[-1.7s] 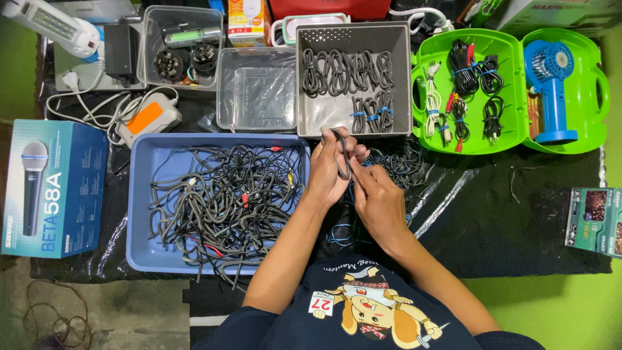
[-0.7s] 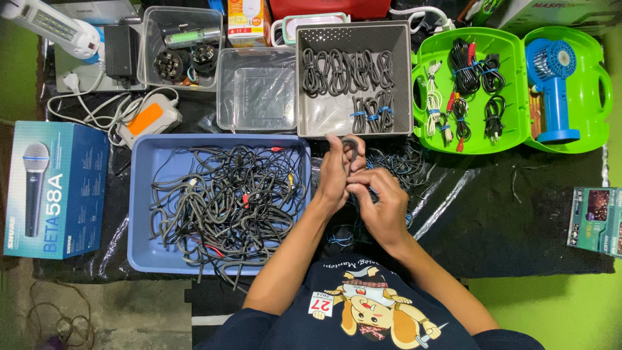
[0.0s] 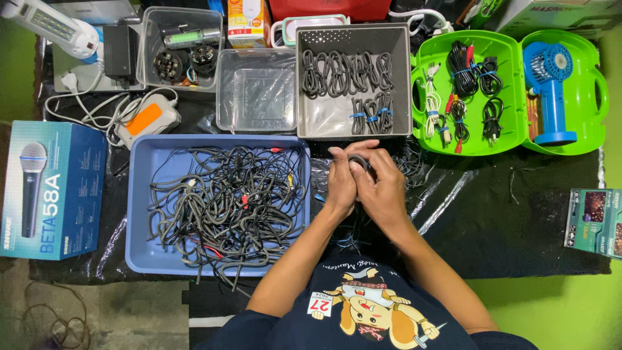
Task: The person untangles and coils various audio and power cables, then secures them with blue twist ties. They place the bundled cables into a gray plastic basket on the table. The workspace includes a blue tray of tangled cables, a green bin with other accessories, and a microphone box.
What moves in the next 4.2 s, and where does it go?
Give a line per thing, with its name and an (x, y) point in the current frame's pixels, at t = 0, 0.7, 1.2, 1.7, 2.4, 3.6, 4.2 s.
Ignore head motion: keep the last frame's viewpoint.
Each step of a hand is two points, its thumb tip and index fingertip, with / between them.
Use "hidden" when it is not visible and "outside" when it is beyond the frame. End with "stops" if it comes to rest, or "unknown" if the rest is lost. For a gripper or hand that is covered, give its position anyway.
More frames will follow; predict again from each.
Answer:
coiled dark gray cable: (360, 163) (362, 165) (361, 161) (351, 155) (326, 153) (345, 159) (340, 162)
blue twist tie: hidden hidden hidden hidden hidden (364, 163) (390, 150)
left hand: (333, 145)/(376, 141) (341, 138)/(377, 148) (356, 165)/(366, 177) (348, 157)/(356, 168) (325, 152)/(333, 159) (342, 156)/(357, 153) (337, 160)/(344, 171)
right hand: (353, 165)/(356, 152) (359, 169)/(356, 161) (363, 152)/(362, 151) (363, 146)/(358, 139) (350, 171)/(351, 165) (375, 163)/(374, 162) (402, 148)/(407, 146)

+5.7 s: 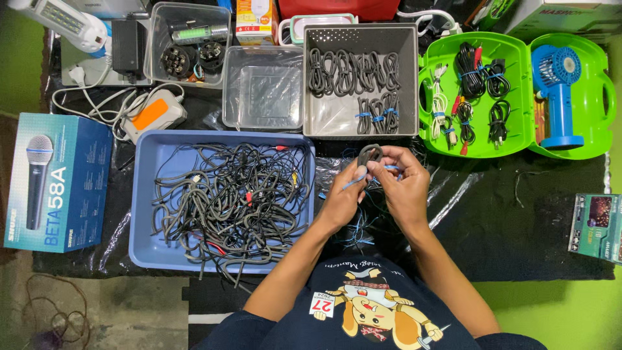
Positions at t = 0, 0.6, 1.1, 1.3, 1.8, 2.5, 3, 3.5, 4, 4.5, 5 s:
coiled dark gray cable: (368, 160) (370, 163) (362, 163) (363, 164) (364, 174) (365, 176) (366, 170) (359, 174) (362, 181) (370, 187) (372, 190)
left hand: (364, 169)/(376, 159) (367, 185)/(365, 144) (350, 159)/(371, 170) (349, 160)/(366, 160) (353, 171)/(365, 171) (359, 169)/(359, 166) (358, 167)/(356, 167) (354, 175)/(356, 163) (360, 170)/(351, 168) (364, 171)/(362, 168) (366, 175)/(370, 171)
right hand: (369, 163)/(374, 150) (368, 164)/(372, 151) (375, 164)/(371, 151) (377, 165)/(371, 156) (383, 164)/(383, 165) (371, 166)/(373, 160) (366, 175)/(369, 172) (374, 176)/(376, 177) (378, 169)/(376, 169) (378, 169)/(379, 161) (373, 171)/(376, 168)

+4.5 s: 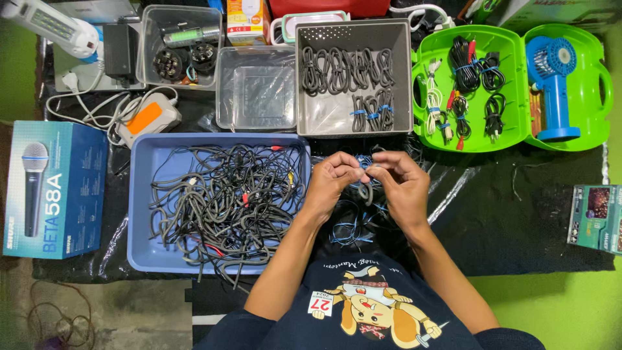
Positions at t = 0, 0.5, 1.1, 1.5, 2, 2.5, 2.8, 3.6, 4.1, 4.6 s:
coiled dark gray cable: (365, 188) (367, 191) (368, 194) (363, 189) (363, 178) (358, 170) (358, 172) (355, 177) (360, 173) (357, 178)
left hand: (359, 171)/(357, 169) (361, 176)/(365, 171) (364, 186)/(365, 182) (356, 172)/(360, 174) (358, 170)/(360, 173) (353, 174)/(351, 169) (351, 174)/(344, 170) (347, 175)/(351, 169) (349, 194)/(346, 192) (348, 179)/(343, 178)
right hand: (373, 169)/(374, 161) (368, 172)/(370, 168) (363, 173)/(365, 170) (366, 175)/(363, 165) (368, 171)/(370, 171) (363, 178)/(363, 170) (361, 178)/(357, 162) (364, 173)/(361, 163) (367, 182)/(359, 170) (360, 176)/(361, 173)

